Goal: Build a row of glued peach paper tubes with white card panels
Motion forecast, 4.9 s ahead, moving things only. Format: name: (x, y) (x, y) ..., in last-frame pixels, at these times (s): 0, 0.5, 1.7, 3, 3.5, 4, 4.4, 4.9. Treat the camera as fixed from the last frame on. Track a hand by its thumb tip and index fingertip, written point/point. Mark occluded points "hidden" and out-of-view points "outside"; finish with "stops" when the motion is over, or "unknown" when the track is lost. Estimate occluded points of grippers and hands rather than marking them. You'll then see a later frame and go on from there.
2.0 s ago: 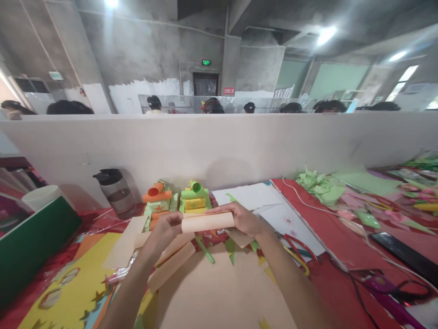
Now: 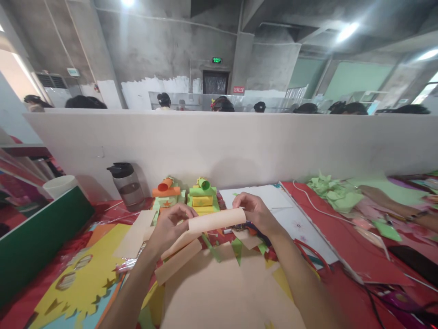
peach paper tube: (217, 220) (208, 212) (197, 215) (180, 234) (192, 237) (190, 237) (189, 220) (199, 218)
peach paper tube: (150, 234) (150, 234) (150, 234) (150, 234) (179, 259) (183, 256) stops
peach paper tube: (179, 244) (179, 244) (179, 244) (177, 261) (180, 277) (182, 278) (189, 275) (189, 275)
peach paper tube: (179, 261) (179, 261) (179, 261) (188, 280) (194, 292) (198, 297) stops
left hand: (195, 221)/(191, 219) (192, 218)/(187, 211) (176, 219)/(179, 208) (182, 235)/(183, 233) (193, 243)/(201, 231) (187, 240)/(190, 230) (188, 219)/(193, 207) (205, 227)/(211, 210)
right hand: (234, 212)/(238, 209) (236, 202)/(237, 198) (229, 202)/(227, 198) (193, 280)/(188, 272) (207, 267)/(199, 259) (204, 271)/(200, 265) (203, 235)/(202, 231) (204, 217)/(200, 210)

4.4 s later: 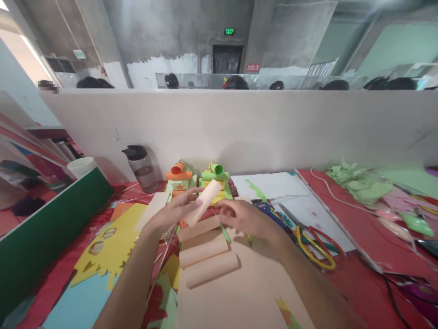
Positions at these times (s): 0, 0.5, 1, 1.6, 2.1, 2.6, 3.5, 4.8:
peach paper tube: (203, 202) (213, 200) (215, 211) (214, 204) (215, 209) (204, 205) (200, 207) (204, 205)
blue hot glue gun: (267, 209) (267, 209) (267, 209) (267, 209) (267, 209) (267, 212) hidden (258, 180)
left hand: (203, 201)/(207, 191) (221, 210)/(225, 193) (219, 207)/(222, 189) (220, 204)/(224, 190) (219, 205)/(221, 188) (203, 195)/(201, 188) (201, 197)/(198, 190) (204, 195)/(202, 185)
right hand: (218, 217)/(215, 213) (218, 200)/(214, 194) (223, 199)/(215, 190) (219, 198)/(214, 187) (218, 198)/(216, 190) (257, 204)/(266, 207) unknown

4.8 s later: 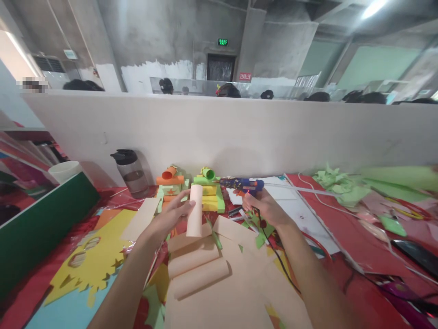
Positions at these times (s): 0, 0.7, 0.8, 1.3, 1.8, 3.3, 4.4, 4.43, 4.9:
peach paper tube: (195, 211) (197, 213) (196, 212) (195, 212) (194, 211) (190, 207) (187, 202) stops
blue hot glue gun: (247, 186) (237, 191) (237, 191) (233, 194) (232, 194) (227, 203) (224, 207) (224, 207) (222, 211)
left hand: (195, 200)/(194, 190) (198, 201)/(195, 188) (198, 201)/(195, 188) (195, 200)/(193, 187) (195, 200)/(193, 187) (194, 198)/(189, 185) (188, 193)/(183, 183) stops
right hand: (244, 194)/(245, 203) (230, 193)/(233, 202) (230, 193)/(233, 202) (227, 196)/(233, 206) (226, 197)/(232, 208) (221, 205)/(224, 212) (216, 209)/(216, 210) (215, 210)/(216, 212) (215, 216)/(218, 217)

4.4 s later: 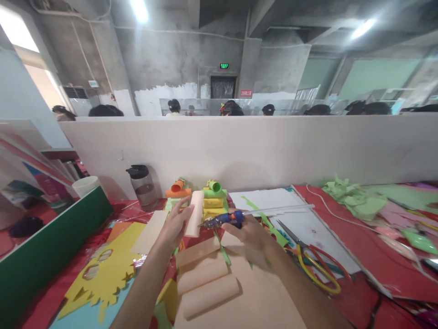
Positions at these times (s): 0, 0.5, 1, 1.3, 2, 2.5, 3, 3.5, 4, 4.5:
blue hot glue gun: (231, 218) (229, 222) (231, 219) (231, 216) (237, 211) (249, 199) (254, 207) (259, 219) (253, 224) (262, 225)
left hand: (196, 205)/(191, 196) (194, 205)/(190, 196) (196, 206)/(193, 197) (199, 206)/(196, 199) (201, 208)/(200, 201) (199, 207)/(198, 200) (194, 207)/(192, 200) (194, 207)/(193, 203) (194, 208)/(192, 201) (192, 206)/(189, 200)

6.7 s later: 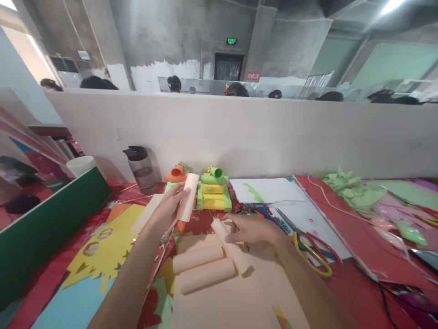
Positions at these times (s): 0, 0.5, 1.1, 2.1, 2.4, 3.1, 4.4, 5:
peach paper tube: (188, 197) (189, 198) (192, 199) (194, 202) (195, 202) (203, 204) (207, 201) (206, 205)
peach paper tube: (231, 247) (235, 224) (240, 194) (243, 190) (246, 191) (221, 204) (220, 203) (219, 207)
left hand: (193, 190)/(189, 184) (195, 191)/(192, 185) (197, 191)/(194, 186) (201, 195)/(197, 189) (201, 195)/(197, 188) (210, 198)/(203, 189) (211, 193)/(215, 186) (205, 192)/(208, 190)

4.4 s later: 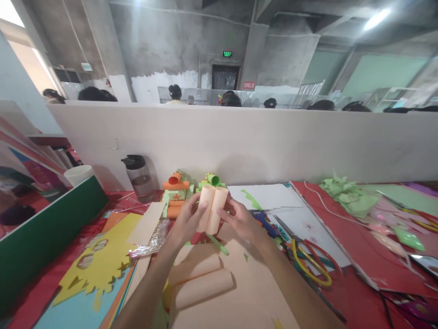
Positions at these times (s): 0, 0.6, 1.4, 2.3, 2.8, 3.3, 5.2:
peach paper tube: (204, 209) (204, 213) (207, 216) (180, 240) (180, 245) (188, 233) (185, 218)
peach paper tube: (217, 211) (216, 215) (214, 218) (192, 243) (193, 247) (201, 236) (198, 215)
peach paper tube: (195, 268) (195, 268) (195, 268) (195, 279) (200, 283) stops
left hand: (208, 201)/(211, 193) (202, 200)/(206, 198) (213, 203)/(217, 199) (186, 232)/(186, 223) (190, 236)/(186, 227) (194, 223)/(192, 218) (196, 202)/(195, 202)
right hand: (218, 208)/(213, 196) (218, 207)/(212, 200) (215, 211)/(209, 201) (212, 263)/(206, 252) (220, 273)/(217, 269) (211, 229)/(205, 220) unknown

